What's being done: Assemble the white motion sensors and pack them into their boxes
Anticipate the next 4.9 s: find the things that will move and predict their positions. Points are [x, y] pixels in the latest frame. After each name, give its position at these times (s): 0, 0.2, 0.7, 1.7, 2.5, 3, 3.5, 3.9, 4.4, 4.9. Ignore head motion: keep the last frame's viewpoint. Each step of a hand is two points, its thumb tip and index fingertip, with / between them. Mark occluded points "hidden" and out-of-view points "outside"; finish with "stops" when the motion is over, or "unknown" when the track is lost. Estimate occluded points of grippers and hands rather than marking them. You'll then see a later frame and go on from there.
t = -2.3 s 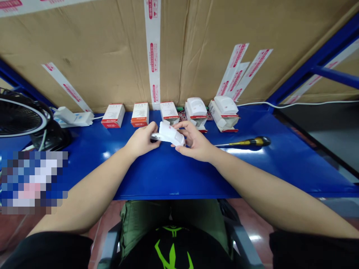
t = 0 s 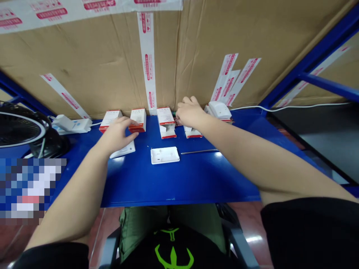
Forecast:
red circuit board with green battery: [177, 119] [176, 120] [175, 114] [182, 125] [173, 146] [169, 153] [167, 155] [160, 151] [165, 154] [168, 155]
left hand: [136, 135]/[137, 129] [158, 128]/[162, 122] [158, 125]/[163, 124] [156, 138]/[158, 129] [161, 144]/[163, 141] [159, 165]/[167, 140] [160, 166]/[167, 147] [154, 157]/[158, 143] [161, 160]/[165, 147] [164, 162]/[169, 147]
right hand: [176, 120]/[177, 121] [173, 122]/[174, 120] [175, 115]/[176, 115] [186, 120]/[178, 117] [173, 147]/[175, 146] [175, 154]/[174, 157] [174, 158]/[172, 162] [178, 157]/[168, 145] [173, 164]/[168, 147] [172, 163]/[166, 154]

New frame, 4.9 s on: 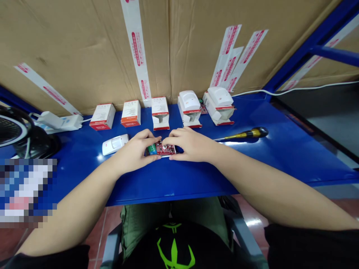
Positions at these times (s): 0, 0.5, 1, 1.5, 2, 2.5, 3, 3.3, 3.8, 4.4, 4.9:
white sensor front cover: [115, 144] [115, 144] [115, 144] [115, 144] [122, 141] [121, 138] [158, 144] [162, 147] [166, 147] [154, 143] [116, 149]
left hand: [160, 157]/[164, 140] [157, 157]/[158, 146] [152, 155]/[156, 148] [150, 150]/[153, 143] [129, 146]/[132, 138] [123, 147]/[123, 135] [157, 153]/[159, 139] [163, 154]/[166, 141] [165, 155]/[170, 141] [152, 150]/[157, 136] [114, 153]/[119, 144]
right hand: [168, 157]/[162, 148] [168, 157]/[162, 150] [169, 157]/[163, 150] [170, 157]/[161, 145] [173, 157]/[164, 143] [173, 157]/[164, 142] [172, 158]/[163, 137] [172, 157]/[163, 136] [173, 155]/[165, 142] [173, 157]/[164, 137] [169, 148]/[164, 142]

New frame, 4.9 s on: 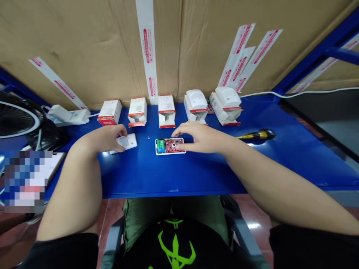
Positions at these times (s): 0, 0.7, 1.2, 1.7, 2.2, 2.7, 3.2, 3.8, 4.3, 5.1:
left hand: [121, 147]/[125, 139] [124, 125]/[125, 123] [148, 134]/[148, 130] [164, 151]/[170, 135] [166, 150]/[171, 134] [166, 149]/[169, 136] stops
right hand: [175, 145]/[170, 139] [151, 136]/[147, 142] [183, 136]/[181, 136] [184, 141]/[180, 143] [178, 140]/[175, 143] [178, 139]/[174, 144] [176, 138]/[175, 141] stops

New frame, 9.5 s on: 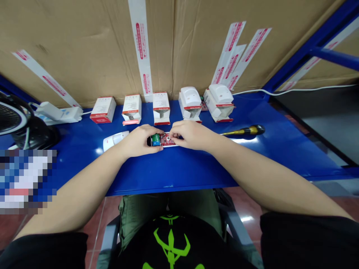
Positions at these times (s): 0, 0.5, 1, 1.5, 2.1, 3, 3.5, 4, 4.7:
black and yellow screwdriver: [236, 132] [236, 132] [236, 132] [236, 132] [226, 115] [196, 63] [186, 67] [180, 70] [174, 86]
left hand: [162, 148]/[165, 135] [162, 148]/[166, 136] [162, 148]/[165, 135] [162, 147]/[165, 134] [160, 148]/[165, 135] [164, 148]/[172, 140] stops
right hand: [171, 138]/[171, 143] [170, 137]/[172, 142] [173, 139]/[174, 142] [180, 128]/[178, 125] unknown

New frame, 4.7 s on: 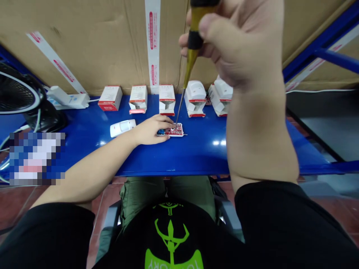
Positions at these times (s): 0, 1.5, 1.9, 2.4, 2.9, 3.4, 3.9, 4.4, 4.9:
white sensor front cover: [123, 128] [123, 128] [123, 128] [123, 128] [123, 128] [124, 127] [124, 127] [160, 122] [171, 126]
black and yellow screwdriver: [190, 67] [201, 62] [197, 54] [200, 60] [218, 109] [227, 133] [233, 132] stops
left hand: [168, 137]/[176, 130] [169, 136]/[176, 128] [168, 136]/[177, 128] [168, 137]/[176, 127] [147, 113]/[153, 115] [145, 124]/[147, 126] [128, 129]/[129, 121] [155, 130]/[162, 114] [171, 133]/[176, 120]
right hand: [190, 38]/outside [204, 42]/outside [206, 25]/outside [202, 45]/outside unknown

